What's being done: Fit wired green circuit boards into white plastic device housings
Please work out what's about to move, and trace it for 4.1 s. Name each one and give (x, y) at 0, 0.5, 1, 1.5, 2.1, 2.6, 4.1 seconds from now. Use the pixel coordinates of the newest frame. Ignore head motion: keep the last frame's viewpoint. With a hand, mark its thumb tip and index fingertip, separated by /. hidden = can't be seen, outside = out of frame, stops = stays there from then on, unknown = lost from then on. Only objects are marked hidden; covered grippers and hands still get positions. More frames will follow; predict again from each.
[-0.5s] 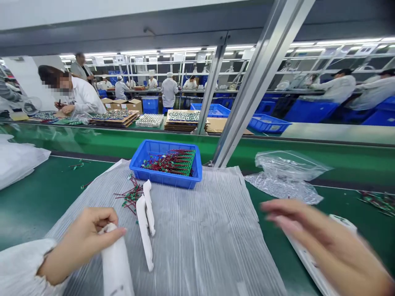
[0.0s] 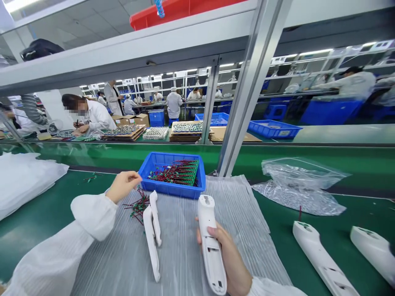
white plastic housing: (211, 244) (212, 249) (217, 247) (230, 248) (222, 248) hidden (219, 259)
wired green circuit board: hidden (138, 186) (142, 195) (194, 205) (195, 201) (208, 221) (209, 214)
left hand: (145, 181)/(144, 185) (140, 185)/(137, 188) (146, 195)/(145, 193) (201, 202)/(201, 201) (200, 197)/(201, 197) (210, 210)/(209, 218) (212, 214)/(213, 214)
right hand: (204, 224)/(194, 221) (204, 225)/(194, 224) (211, 231)/(201, 227) (216, 242)/(209, 224) (212, 261)/(200, 223) unknown

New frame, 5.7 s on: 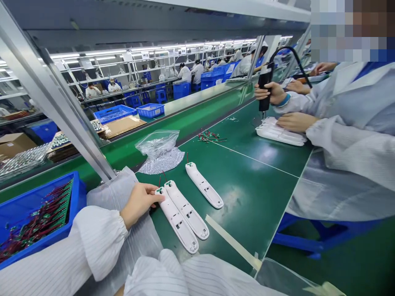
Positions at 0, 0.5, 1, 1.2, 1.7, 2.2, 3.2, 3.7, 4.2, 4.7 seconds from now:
white plastic housing: (187, 210) (203, 194) (199, 189) stops
white plastic housing: (177, 221) (192, 201) stops
white plastic housing: outside outside outside outside outside outside (54, 286) (56, 293) outside outside
wired green circuit board: (160, 192) (174, 179) (172, 176) stops
left hand: (167, 196)/(165, 193) (179, 182)/(176, 181) outside outside outside outside outside outside outside outside

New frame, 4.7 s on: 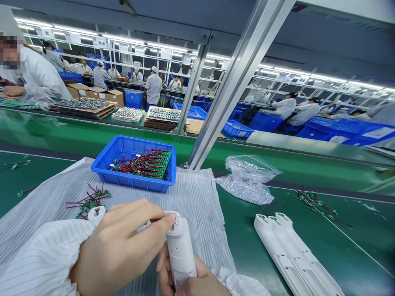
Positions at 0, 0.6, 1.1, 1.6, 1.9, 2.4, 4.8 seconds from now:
white plastic housing: (182, 255) (183, 252) (179, 257) (182, 261) (182, 264) (184, 262) (277, 267)
wired green circuit board: (171, 219) (165, 216) (167, 218) (163, 219) (169, 221) (170, 216) (263, 224)
left hand: (165, 219)/(173, 224) (164, 215)/(173, 214) (166, 213)/(164, 220) (170, 221)/(158, 219) (172, 222)/(157, 222) (168, 220)/(174, 216) (147, 222)/(146, 227)
right hand: outside/(160, 267) outside/(163, 263) outside/(159, 270) (168, 292)/(156, 262) (164, 292)/(153, 260) outside/(157, 261) unknown

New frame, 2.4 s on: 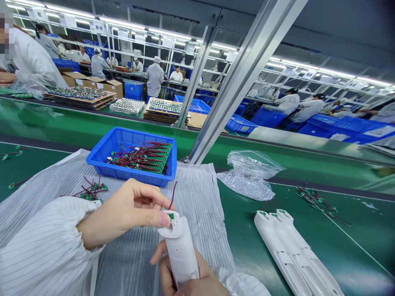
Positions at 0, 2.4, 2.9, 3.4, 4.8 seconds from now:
white plastic housing: (182, 257) (277, 264) stops
white plastic housing: (93, 275) (93, 275) (93, 275) (93, 275) (240, 230)
wired green circuit board: (170, 216) (266, 221) stops
wired green circuit board: hidden (150, 219) (123, 190) (108, 191) (221, 221)
left hand: (167, 218)/(175, 215) (145, 217)/(144, 222) (124, 194)/(119, 200) (106, 196)/(104, 203) (200, 225)/(202, 223)

